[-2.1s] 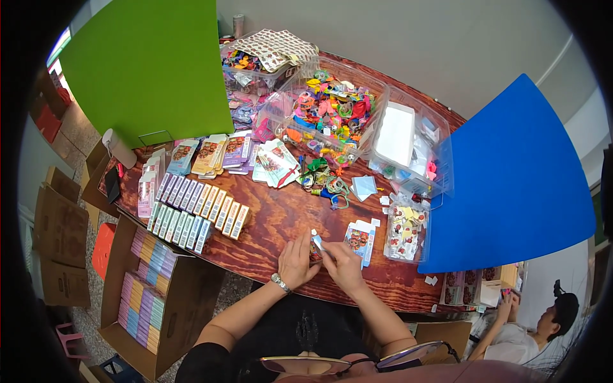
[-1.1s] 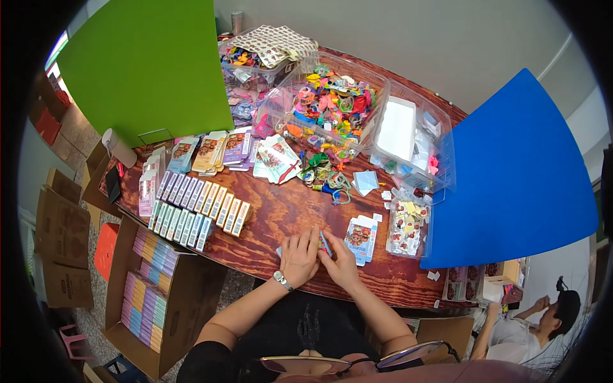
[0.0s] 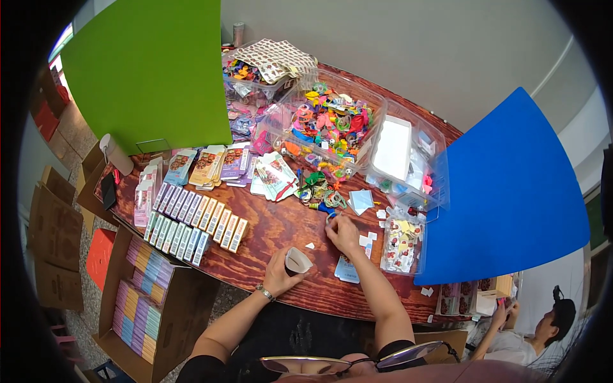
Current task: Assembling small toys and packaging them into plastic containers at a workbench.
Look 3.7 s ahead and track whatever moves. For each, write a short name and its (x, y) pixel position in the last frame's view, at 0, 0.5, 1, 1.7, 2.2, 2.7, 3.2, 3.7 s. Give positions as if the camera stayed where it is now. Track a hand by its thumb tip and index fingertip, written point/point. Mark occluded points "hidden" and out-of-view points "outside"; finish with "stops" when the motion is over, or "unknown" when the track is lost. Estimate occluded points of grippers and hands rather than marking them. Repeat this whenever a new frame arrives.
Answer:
light blue printed carton: (297, 262) (295, 263) (292, 251) stops
light blue square packet: (361, 200) (356, 198) (355, 202) (297, 248) (295, 253) (290, 253) hidden hidden
pale green ring toy: (331, 219) (320, 238) (320, 238) (320, 238) (320, 238) (320, 238) (311, 222) (308, 217)
left hand: (306, 274)/(291, 247) (305, 276)/(289, 247) (303, 266)/(284, 239) (300, 260)/(280, 246) (298, 262)/(283, 249) (296, 267)/(281, 247) (294, 267)/(276, 248) (296, 265)/(275, 247)
right hand: (326, 228)/(333, 224) (354, 206)/(373, 189) (366, 197)/(368, 197) (318, 245)/(317, 240) (313, 250)/(307, 243) (308, 255)/(302, 243) (312, 214)/(315, 210) (310, 220)/(314, 214)

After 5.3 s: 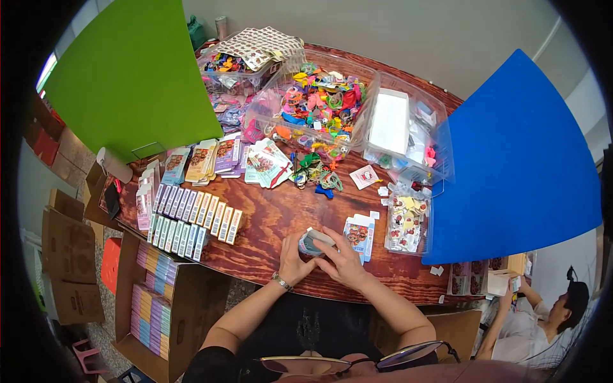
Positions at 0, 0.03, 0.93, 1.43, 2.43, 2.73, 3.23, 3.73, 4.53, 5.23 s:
light blue printed carton: (312, 243) (313, 243) (306, 247) (307, 246) (309, 243) (309, 242) (302, 240) (300, 246) (302, 251) (299, 253)
small picture sticker: hidden hidden hidden (393, 232) (389, 218) (313, 238) hidden hidden hidden hidden
right hand: (319, 261)/(316, 241) (319, 261)/(317, 240) (396, 221)/(401, 212) (391, 239)/(393, 229) (381, 220)/(384, 216) (316, 244)/(314, 229) (320, 248)/(321, 237) (313, 256)/(310, 246) (310, 253)/(309, 247) (312, 266)/(304, 257)

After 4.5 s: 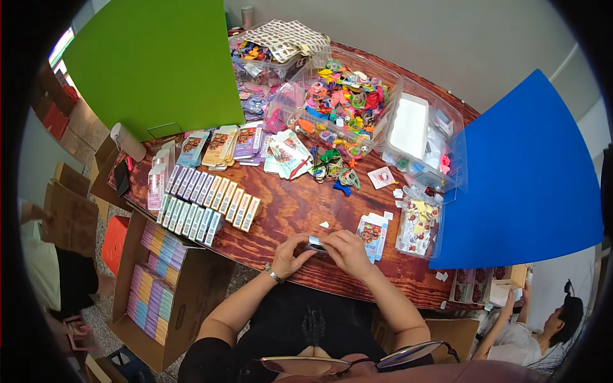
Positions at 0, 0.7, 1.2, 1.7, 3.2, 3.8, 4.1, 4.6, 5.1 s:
light blue printed carton: (317, 244) (314, 246) (313, 245) (259, 250) (220, 239) stops
light blue printed carton: (370, 236) (370, 236) (370, 236) (370, 236) (330, 243) (327, 228) (329, 226) (320, 238) (321, 239)
left hand: (313, 251)/(309, 237) (310, 252)/(313, 244) (311, 251)/(312, 244) (258, 256)/(255, 241) (335, 259)/(316, 224) (328, 245)/(317, 220) (327, 244)/(316, 224) (326, 250)/(314, 228) (329, 251)/(309, 222)
right hand: (325, 247)/(324, 241) (325, 260)/(319, 251) (329, 255)/(321, 243) (333, 252)/(331, 235) (336, 239)/(344, 235) (324, 245)/(329, 230) (325, 245)/(324, 232) (328, 233)/(326, 228) (325, 239)/(325, 232)

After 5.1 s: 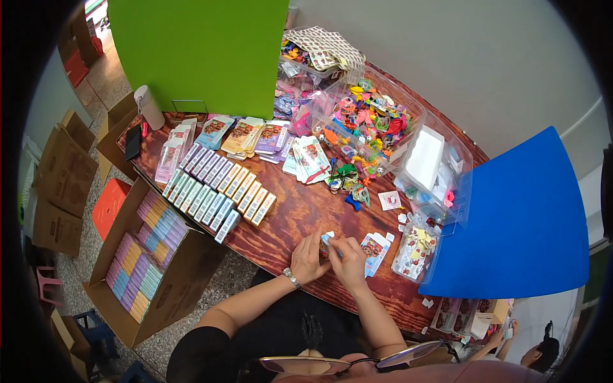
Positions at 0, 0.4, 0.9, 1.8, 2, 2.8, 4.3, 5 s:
light blue printed carton: (326, 246) (329, 245) (332, 247) (318, 246) (316, 252) (317, 253) (323, 246) (312, 249)
pale green ring toy: (360, 194) (360, 194) (360, 194) (360, 194) (360, 194) (365, 198) hidden (351, 230)
left hand: (331, 260)/(319, 228) (331, 259)/(321, 226) (328, 259)/(324, 227) (325, 261)/(314, 234) (324, 267)/(314, 239) (325, 267)/(315, 239) (329, 263)/(316, 235) (321, 263)/(307, 237)
right hand: (331, 246)/(333, 240) (338, 254)/(339, 239) (330, 256)/(339, 237) (360, 211)/(364, 205) (365, 201)/(369, 199) (369, 199)/(371, 196) (393, 225)/(394, 217) (382, 205)/(400, 200)

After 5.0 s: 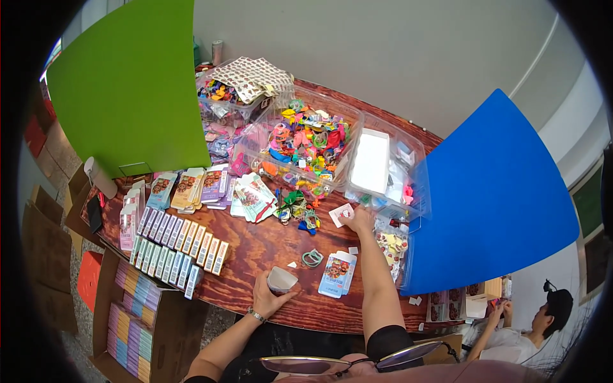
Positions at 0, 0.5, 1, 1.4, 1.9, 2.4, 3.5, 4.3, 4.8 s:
light blue printed carton: (281, 282) (282, 268) (286, 271) (279, 273) (274, 275) (273, 273) (274, 270) (277, 273) (285, 276)
pink and white square packet: (342, 215) (303, 251) (287, 268) hidden hidden hidden hidden hidden hidden
left hand: (293, 292)/(272, 272) (296, 281)/(272, 261) (295, 283)/(275, 265) (286, 286)/(268, 267) (282, 286)/(262, 269) (282, 286)/(260, 268) (283, 283)/(261, 262) (288, 288)/(269, 265) (290, 289)/(273, 266)
right hand: (342, 219)/(359, 208) (323, 246)/(321, 237) (301, 269)/(299, 260) (308, 261)/(309, 249) (302, 265)/(304, 251) (310, 255)/(308, 251) (308, 268)/(308, 252) (288, 276)/(290, 270) (379, 255)/(385, 251)

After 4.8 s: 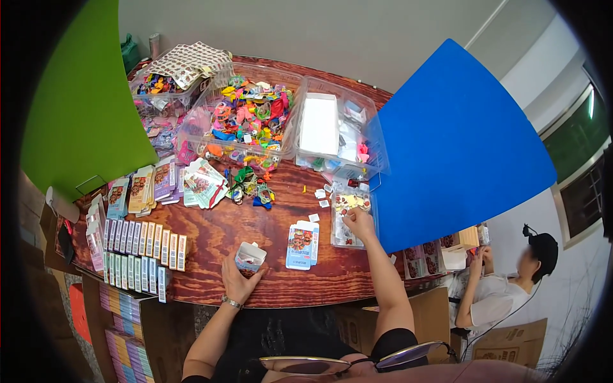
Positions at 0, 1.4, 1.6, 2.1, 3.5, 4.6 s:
small picture sticker: (345, 216) (255, 251) (249, 250) (250, 250) hidden hidden
left hand: (259, 272)/(236, 251) (266, 264)/(244, 248) (262, 266)/(237, 245) (251, 258)/(235, 244) (241, 269)/(238, 261) (240, 268)/(230, 261)
right hand: (343, 220)/(349, 215) (259, 256)/(258, 244) (256, 260)/(250, 246) (264, 252)/(263, 237) (254, 253)/(248, 241) (251, 263)/(243, 258)

